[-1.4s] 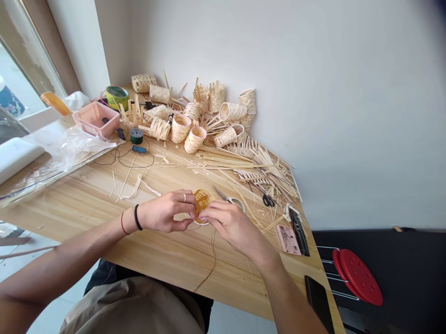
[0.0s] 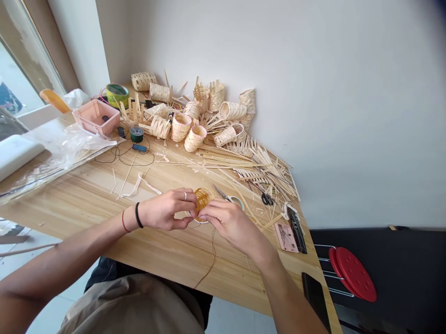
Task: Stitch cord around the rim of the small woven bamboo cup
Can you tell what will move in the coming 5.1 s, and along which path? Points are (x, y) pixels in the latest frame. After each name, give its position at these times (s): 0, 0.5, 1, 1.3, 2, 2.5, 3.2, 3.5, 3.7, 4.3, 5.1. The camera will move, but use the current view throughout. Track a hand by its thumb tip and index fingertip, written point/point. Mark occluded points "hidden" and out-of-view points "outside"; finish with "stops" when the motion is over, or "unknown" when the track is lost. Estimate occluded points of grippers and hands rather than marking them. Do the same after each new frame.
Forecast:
small yellow woven bamboo cup: (201, 204) (200, 205) (201, 204) (200, 202) (204, 191) (215, 190) (212, 192) (210, 194) (211, 194) (213, 193) (213, 191)
thin brown cord with needle: (214, 256) (213, 253) (214, 253) (214, 253) (213, 239) (224, 243) (224, 232) (230, 235) (228, 237) (220, 236) (226, 232)
left hand: (193, 217)/(195, 222) (190, 218)/(193, 223) (191, 218)/(195, 223) (193, 217)/(197, 222) (198, 198)/(203, 197) (204, 201)/(210, 204) (202, 204)/(215, 193) (202, 205)/(216, 199) (203, 206)/(216, 200) (205, 206)/(215, 205) (206, 203)/(215, 206)
right hand: (203, 214)/(197, 222) (200, 214)/(198, 220) (200, 213)/(197, 222) (198, 214)/(197, 220) (222, 192)/(216, 190) (222, 197)/(219, 199) (235, 194)/(231, 202) (238, 192)/(232, 200) (237, 193)/(229, 200) (236, 201)/(231, 209) (242, 203)/(236, 214)

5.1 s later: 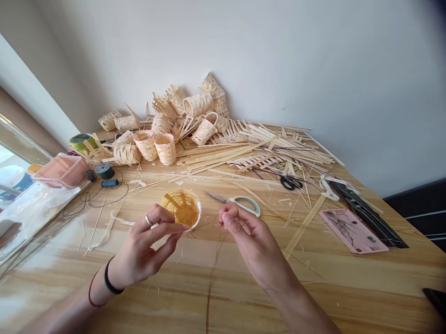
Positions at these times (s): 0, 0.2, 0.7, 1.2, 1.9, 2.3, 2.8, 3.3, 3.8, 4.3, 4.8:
small yellow woven bamboo cup: (182, 209) (182, 209) (182, 210) (185, 211) (170, 201) (168, 201) (177, 205) (173, 202) (171, 200) (170, 200) (174, 202)
thin brown cord with needle: (213, 271) (210, 273) (207, 275) (206, 291) (209, 276) (223, 274) (214, 302) (217, 278) (223, 268) (247, 260) (217, 296)
left hand: (176, 230)/(188, 230) (176, 230)/(186, 228) (178, 232)/(186, 233) (181, 234)/(187, 237) (170, 220)/(175, 221) (168, 217)/(172, 218) (176, 227)/(182, 228) (173, 222)/(178, 222) (170, 219)/(175, 220) (170, 219)/(174, 220) (174, 223)/(179, 224)
right hand: (224, 213)/(227, 232) (227, 224)/(230, 243) (213, 230)/(218, 250) (197, 251)/(189, 250) (207, 238)/(209, 235) (244, 205)/(243, 206) (199, 241)/(185, 237) (217, 226)/(222, 216) (262, 207)/(292, 202) (315, 203)/(351, 203) (206, 239)/(197, 233)

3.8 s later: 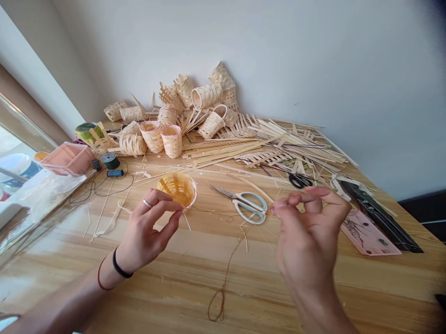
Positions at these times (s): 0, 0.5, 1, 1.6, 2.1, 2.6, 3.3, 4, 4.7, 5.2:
small yellow woven bamboo cup: (178, 191) (176, 191) (180, 193) (191, 203) (196, 207) (192, 203) (175, 187) (171, 184) (183, 195) (188, 200)
thin brown cord with needle: (229, 261) (253, 254) (224, 287) (222, 290) (222, 290) (222, 291) (186, 233) (188, 246) stops
left hand: (176, 210)/(181, 211) (176, 209)/(181, 211) (180, 214)/(185, 215) (188, 225)/(194, 227) (190, 231)/(196, 233) (188, 223)/(193, 226) (177, 206)/(180, 206) (173, 202)/(177, 203) (183, 216)/(188, 217) (187, 222)/(193, 220)
right hand: (273, 201)/(307, 196) (331, 199)/(372, 200) (212, 231)/(205, 224) (203, 238)/(194, 245) (203, 241)/(195, 243) (209, 242)/(198, 254) (187, 272)/(186, 284) outside (190, 251)/(192, 258) (197, 240)/(197, 246)

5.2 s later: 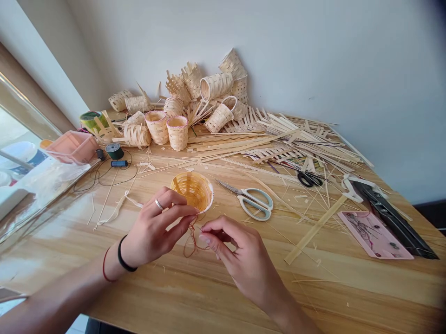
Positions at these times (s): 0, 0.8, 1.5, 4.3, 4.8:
small yellow woven bamboo cup: (193, 192) (179, 178) (162, 168) (156, 169) (157, 169)
thin brown cord with needle: (191, 238) (190, 228) (190, 222) hidden hidden
left hand: (192, 215)/(198, 213) (180, 198)/(185, 196) (166, 180)/(169, 179) (163, 179)/(165, 180) (162, 178)/(164, 179)
right hand: (201, 233)/(201, 239) (201, 276)/(202, 289) outside unknown

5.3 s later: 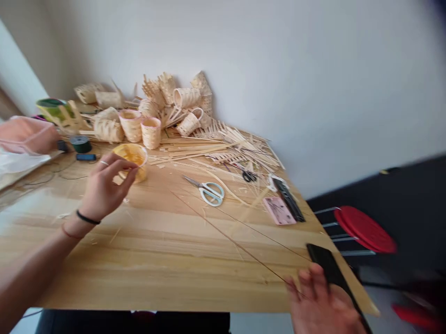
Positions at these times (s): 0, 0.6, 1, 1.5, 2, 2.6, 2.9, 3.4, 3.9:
thin brown cord with needle: (223, 234) (216, 249) (230, 240) (220, 245) (219, 244) (202, 248) (202, 247) (198, 244) (196, 241)
right hand: (346, 301)/(329, 290) (362, 316)/(347, 327) outside outside outside outside (299, 325)/outside (271, 317)/outside (267, 314)/(267, 333)

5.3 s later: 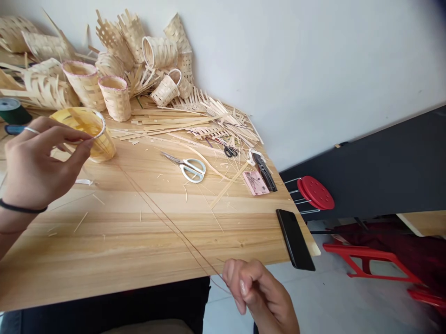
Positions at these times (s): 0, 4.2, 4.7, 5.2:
thin brown cord with needle: (169, 222) (143, 231) (103, 188) (107, 203)
left hand: (94, 143)/(89, 141) (92, 147)/(96, 149) (98, 149)/(102, 152) (97, 150)/(101, 150)
right hand: (243, 286)/(239, 297) (121, 198)/(125, 198) (91, 271)/(105, 279) (102, 248)/(124, 256)

